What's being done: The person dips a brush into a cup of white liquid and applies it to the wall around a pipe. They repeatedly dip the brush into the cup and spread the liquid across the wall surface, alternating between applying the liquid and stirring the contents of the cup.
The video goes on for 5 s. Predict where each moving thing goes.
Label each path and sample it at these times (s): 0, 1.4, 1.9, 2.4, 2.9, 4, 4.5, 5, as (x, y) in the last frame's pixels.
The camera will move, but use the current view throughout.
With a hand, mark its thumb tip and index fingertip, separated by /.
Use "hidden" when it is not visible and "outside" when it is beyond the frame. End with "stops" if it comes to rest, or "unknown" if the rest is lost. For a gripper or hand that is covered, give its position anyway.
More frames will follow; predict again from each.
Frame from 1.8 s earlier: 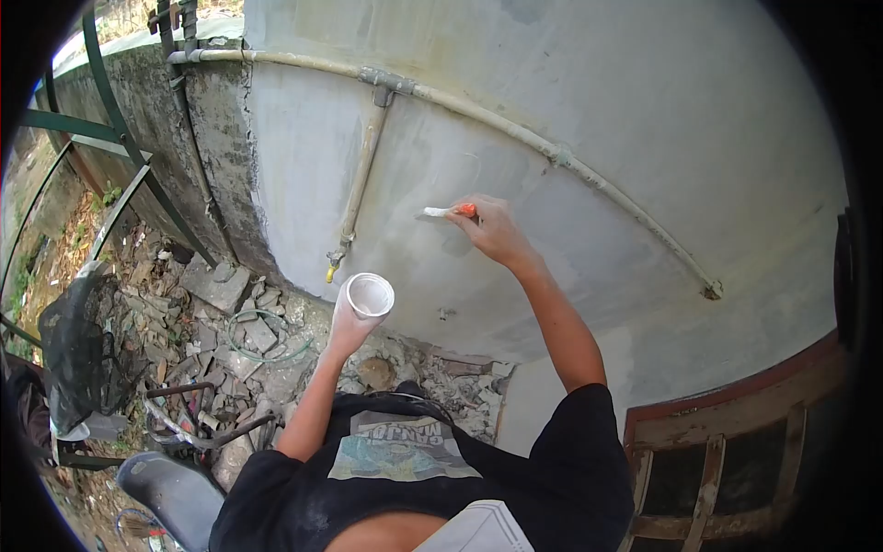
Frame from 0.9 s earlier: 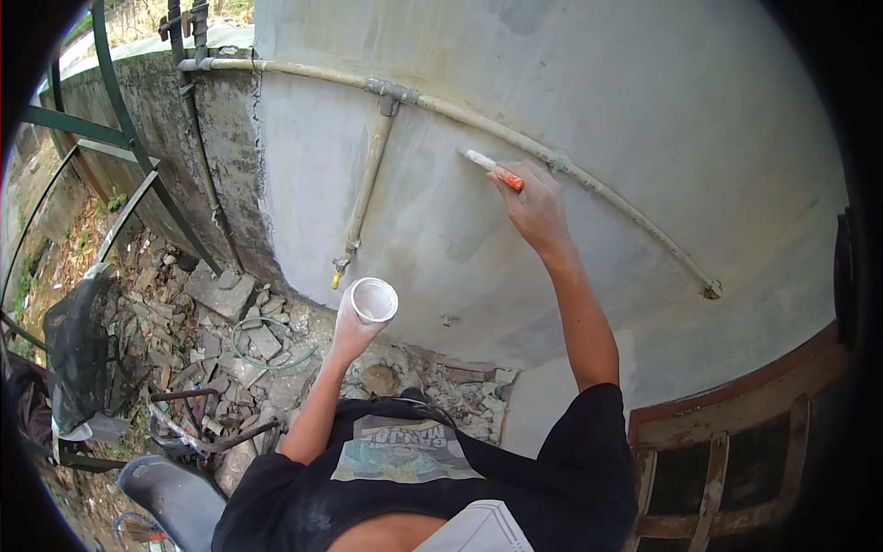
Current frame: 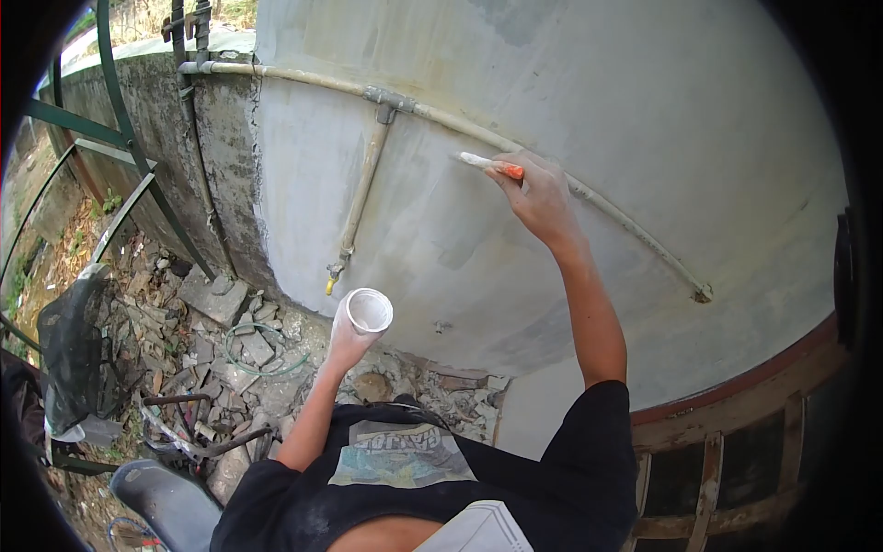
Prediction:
white plastic cup: (367, 312) (366, 314) (376, 315) (376, 318) (376, 320) (410, 374) (415, 374) (420, 372)
paintbrush with orange-tipped handle: (490, 164) (434, 224) (485, 194) (471, 217) (497, 238) (443, 375) stops
left hand: (384, 326)/(362, 295) (381, 329)/(358, 297) (393, 331)/(371, 299) (393, 335)/(373, 301) (391, 337)/(372, 304) (419, 391)/(413, 358) (428, 395)/(420, 359) (429, 393)/(427, 357)
right hand: (490, 170)/(497, 164) (432, 226)/(441, 225) (486, 200)/(494, 191) (470, 218)/(479, 217) (507, 250)/(513, 242) (448, 381)/(450, 375) (447, 385)/(451, 377) (443, 390)/(448, 378)

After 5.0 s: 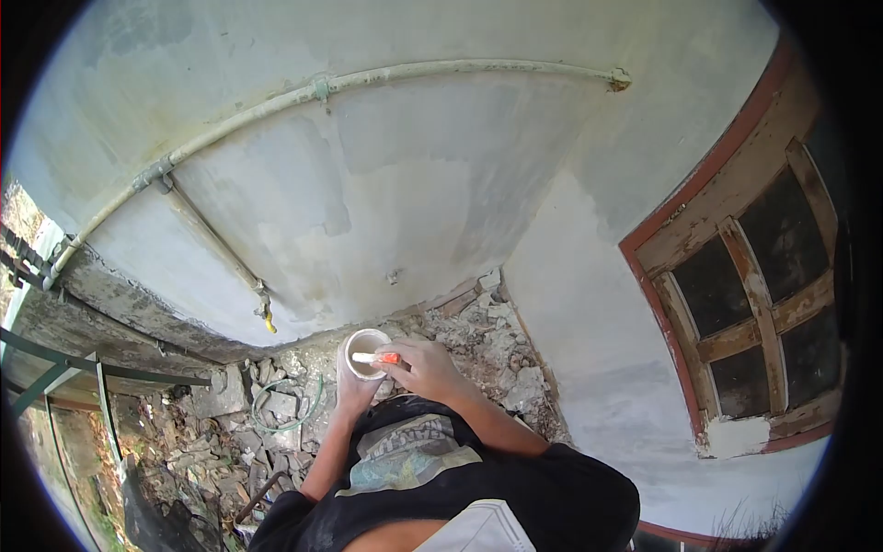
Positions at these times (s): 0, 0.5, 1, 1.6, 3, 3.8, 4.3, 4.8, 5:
white plastic cup: (367, 355) (365, 354) (348, 348) (319, 318) (284, 315) (292, 332) (294, 337) stops
paintbrush with orange-tipped handle: (374, 359) (389, 357) (385, 339) (345, 299) (238, 170) (249, 219) (259, 229) (251, 231) (246, 195)
left hand: (389, 368)/(363, 337) (385, 365)/(354, 333) (371, 358)/(337, 329) (338, 326)/(305, 301) (305, 321)/(271, 304) (313, 338)/(278, 320) (316, 345)/(280, 326) (318, 349)/(281, 331) unknown
right hand: (379, 371)/(379, 354) (404, 360)/(405, 347) (408, 336)/(410, 326) (360, 292)/(363, 286) (248, 175)/(244, 160) (273, 244)/(252, 243) (276, 261)/(271, 258) (255, 237)/(250, 231) (244, 198)/(248, 187)

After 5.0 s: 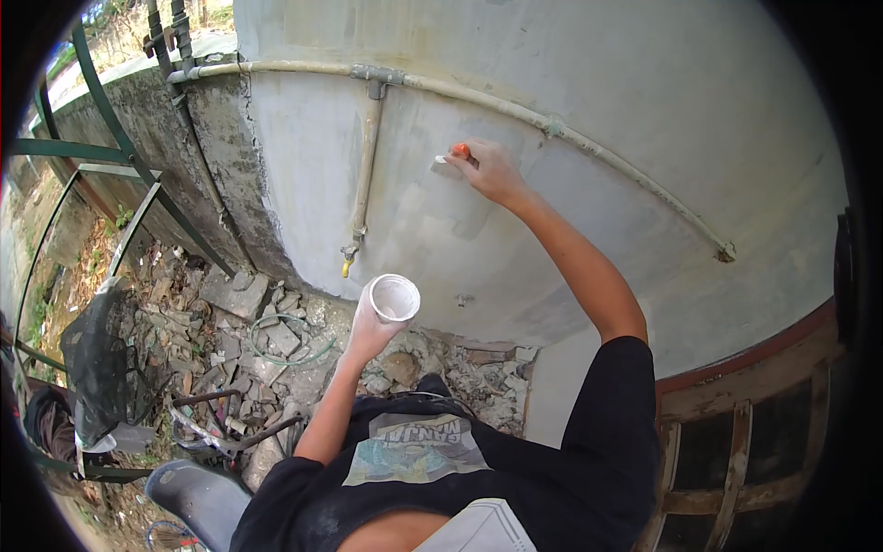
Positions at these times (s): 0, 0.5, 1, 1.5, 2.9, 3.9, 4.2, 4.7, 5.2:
white plastic cup: (392, 298) (391, 299) (385, 300) (389, 298) (365, 315) (376, 311) (379, 311) (374, 337) (429, 320)
paintbrush with orange-tipped handle: (451, 157) (460, 137) (473, 110) (457, 183) (433, 219) (440, 227) (442, 252) (475, 289) (532, 324)
right hand: (449, 158)/(456, 153) (463, 124)/(469, 121) (476, 95)/(487, 94) (443, 228)/(433, 218) (422, 257)/(427, 251) (425, 280)/(430, 268) (433, 281)/(435, 273) (481, 305)/(473, 295) (540, 337)/(541, 329)

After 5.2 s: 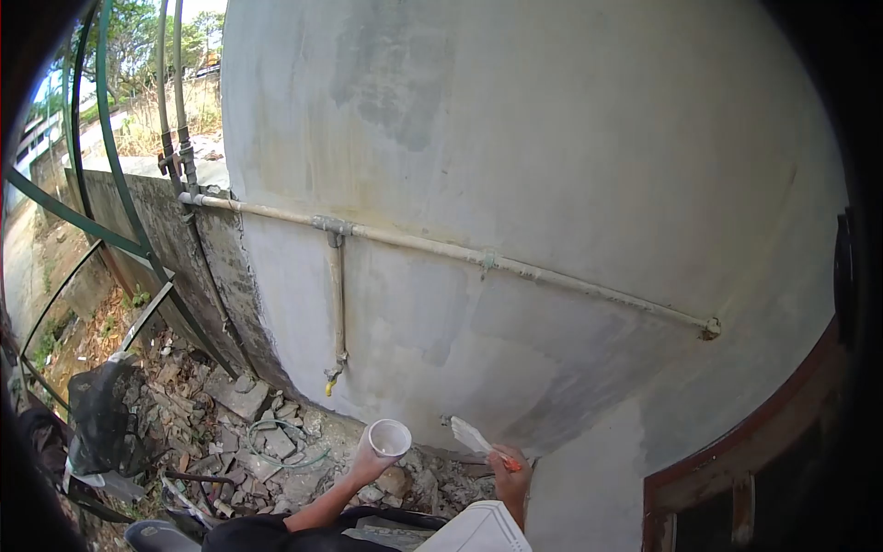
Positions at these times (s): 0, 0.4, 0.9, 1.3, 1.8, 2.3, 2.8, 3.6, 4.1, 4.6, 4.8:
white plastic cup: (388, 439) (408, 456) (387, 461) (347, 445) (317, 421) (320, 414) (279, 412) (323, 429) (385, 462) (402, 476) (400, 472)
paintbrush with orange-tipped handle: (483, 444) (488, 459) (457, 461) (404, 436) (362, 408) (371, 432) (313, 415) (378, 436) (415, 469) (410, 476) (405, 474)
left hand: (405, 453)/(386, 425) (423, 469)/(407, 437) (405, 479)/(394, 448) (365, 463)/(351, 431) (331, 441)/(319, 403) (330, 439)/(327, 395) (289, 434)/(289, 396) (338, 451)/(327, 407) (395, 479)/(387, 438) (406, 496)/(409, 454) (403, 492)/(402, 450)
right hand: (490, 456)/(493, 448) (513, 466)/(512, 464) (489, 463)/(487, 459) (446, 431)/(442, 429) (402, 405)/(397, 403) (414, 442)/(410, 439) (347, 415)/(348, 411) (420, 435)/(418, 430) (424, 474)/(427, 470) (405, 484)/(408, 472) (400, 482)/(404, 471)

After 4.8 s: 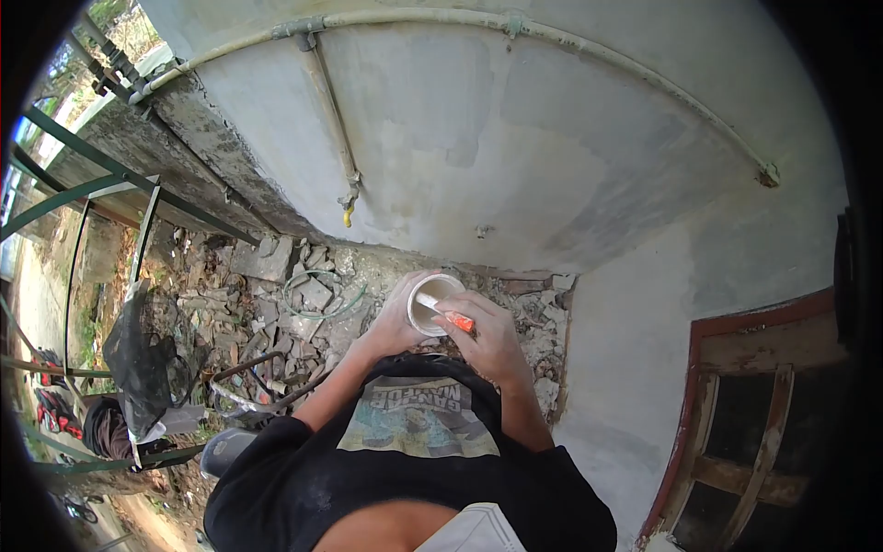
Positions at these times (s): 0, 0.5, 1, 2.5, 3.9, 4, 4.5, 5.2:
white plastic cup: (437, 305) (426, 286) (407, 265) (327, 41) (284, 144) (287, 149) (284, 165) (268, 169)
paintbrush with orange-tipped handle: (443, 310) (464, 299) (440, 277) outside hidden hidden hidden hidden
left hand: (444, 331)/(437, 276) (439, 312)/(423, 264) (424, 291)/(418, 248) (333, 74)/(342, 20) (298, 170)/(292, 121) (304, 178)/(296, 127) (304, 189)/(292, 145) (287, 188)/(264, 150)
right hand: (438, 323)/(441, 307) (474, 306)/(476, 298) (457, 268)/(460, 263) outside unknown

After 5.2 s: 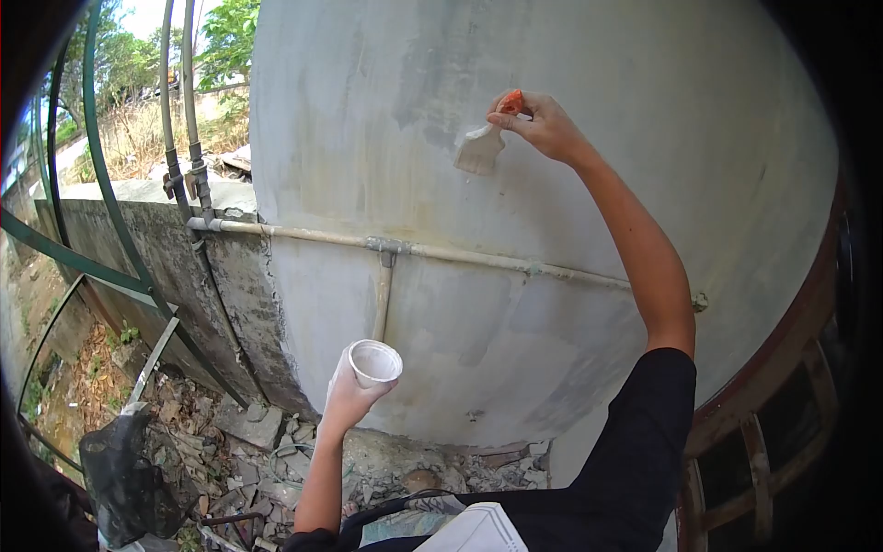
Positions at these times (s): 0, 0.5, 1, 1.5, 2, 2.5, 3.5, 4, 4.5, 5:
white plastic cup: (374, 364) (364, 366) (365, 370) (354, 371) (359, 374) (362, 369) (343, 377) (354, 370) (403, 367) (395, 372)
paintbrush with orange-tipped handle: (490, 134) (484, 68) (461, 123) (465, 54) (487, 132) (508, 47) (446, 63) (442, 54) (461, 304) (479, 139)
left hand: (394, 382)/(368, 348) (386, 385)/(358, 352) (388, 388)/(360, 354) (374, 389)/(348, 355) (380, 390)/(353, 357) (383, 387)/(357, 355) (366, 393)/(336, 360) (374, 388)/(345, 352) (424, 390)/(397, 345) (417, 393)/(390, 351)
right hand: (492, 117)/(494, 117) (473, 56)/(481, 54) (458, 101)/(461, 102) (456, 29)/(467, 28) (484, 105)/(485, 106) (505, 21)/(508, 23) (438, 30)/(443, 33) (436, 38)/(450, 37) (477, 301)/(479, 296) (477, 114)/(481, 115)

